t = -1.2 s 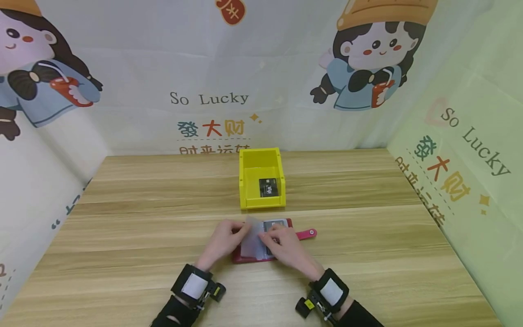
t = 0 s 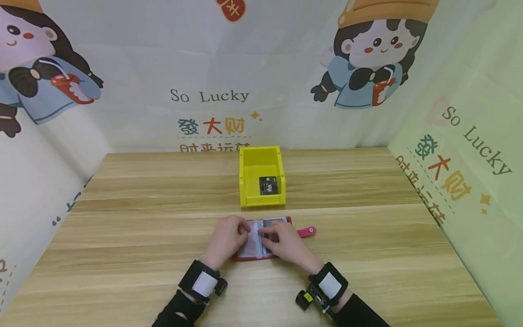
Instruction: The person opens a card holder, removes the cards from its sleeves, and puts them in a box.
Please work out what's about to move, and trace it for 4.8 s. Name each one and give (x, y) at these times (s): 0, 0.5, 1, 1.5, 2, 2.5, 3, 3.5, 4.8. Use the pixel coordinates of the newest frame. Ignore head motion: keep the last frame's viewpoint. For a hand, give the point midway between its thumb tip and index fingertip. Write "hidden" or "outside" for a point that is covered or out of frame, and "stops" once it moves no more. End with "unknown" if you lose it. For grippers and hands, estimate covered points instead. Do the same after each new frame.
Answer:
left hand: (242, 227) (248, 225) (258, 222) (258, 223) (259, 224) (258, 224) (258, 224) (258, 224) (256, 228)
right hand: (254, 231) (271, 226) (272, 223) (271, 223) stops

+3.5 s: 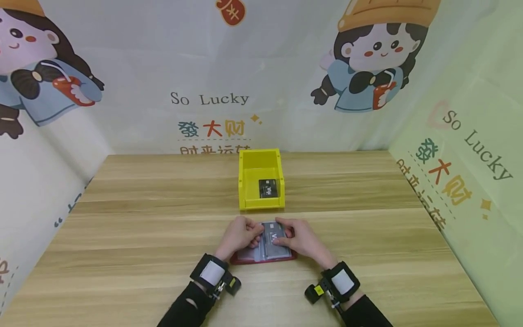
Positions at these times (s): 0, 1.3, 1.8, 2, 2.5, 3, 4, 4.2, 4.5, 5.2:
black VIP card: (274, 240) (269, 239) (265, 239) (262, 239) (259, 240) (255, 241) (253, 227) (255, 223) (258, 218) (261, 199)
left hand: (257, 227) (255, 231) (252, 231) (251, 231) (247, 231) (243, 231) (244, 215) (245, 211) (246, 206) (250, 190)

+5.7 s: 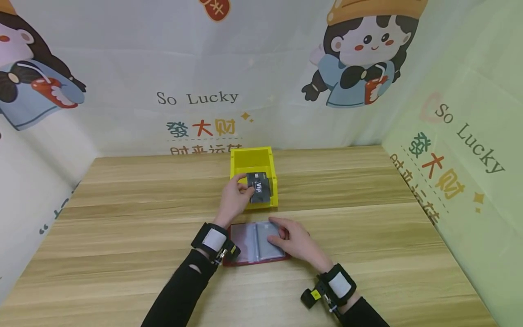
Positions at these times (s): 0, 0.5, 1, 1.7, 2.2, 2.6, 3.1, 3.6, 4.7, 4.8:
left hand: (245, 180) (251, 176) (252, 179) (254, 190) (256, 190) (256, 188) (251, 211) (246, 234) stops

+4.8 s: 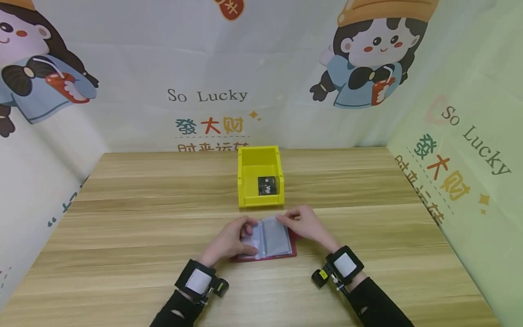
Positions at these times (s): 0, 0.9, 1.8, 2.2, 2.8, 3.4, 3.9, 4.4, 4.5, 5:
left hand: (251, 233) (252, 223) (249, 222) (242, 228) (235, 221) (236, 227) (237, 229) (245, 227) (248, 226) (256, 225)
right hand: (272, 218) (268, 228) (261, 234) (255, 236) (254, 236) (254, 234) (272, 223) stops

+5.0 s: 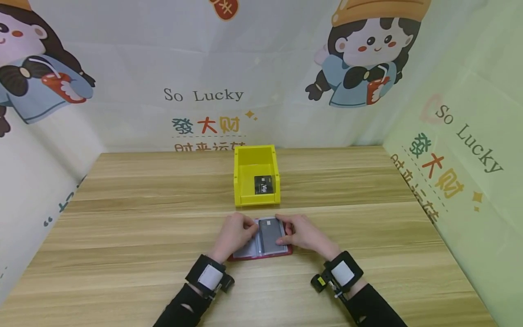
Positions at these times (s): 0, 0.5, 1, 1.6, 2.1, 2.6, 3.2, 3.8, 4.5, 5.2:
plain black chip card: (271, 235) (271, 236) (271, 236) (271, 236) (269, 236) (267, 236) (262, 236) (257, 237) (253, 236) (252, 231)
left hand: (252, 224) (253, 226) (254, 229) (254, 228) (251, 228) (251, 229) (248, 230) (243, 231) (242, 228) (243, 223)

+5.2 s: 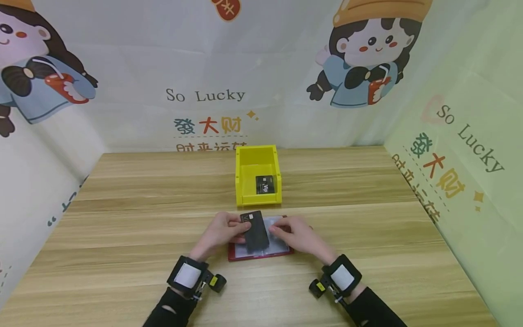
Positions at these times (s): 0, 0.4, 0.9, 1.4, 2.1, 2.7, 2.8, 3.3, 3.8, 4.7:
plain black chip card: (254, 231) (260, 224) (264, 212) (264, 190) (265, 180) (266, 184) stops
left hand: (245, 223) (250, 216) (256, 203) (252, 181) (257, 175) (258, 179) (259, 180) (260, 181) (258, 187) (243, 231)
right hand: (263, 228) (263, 225) (270, 215) (271, 224) (270, 223) (269, 222) stops

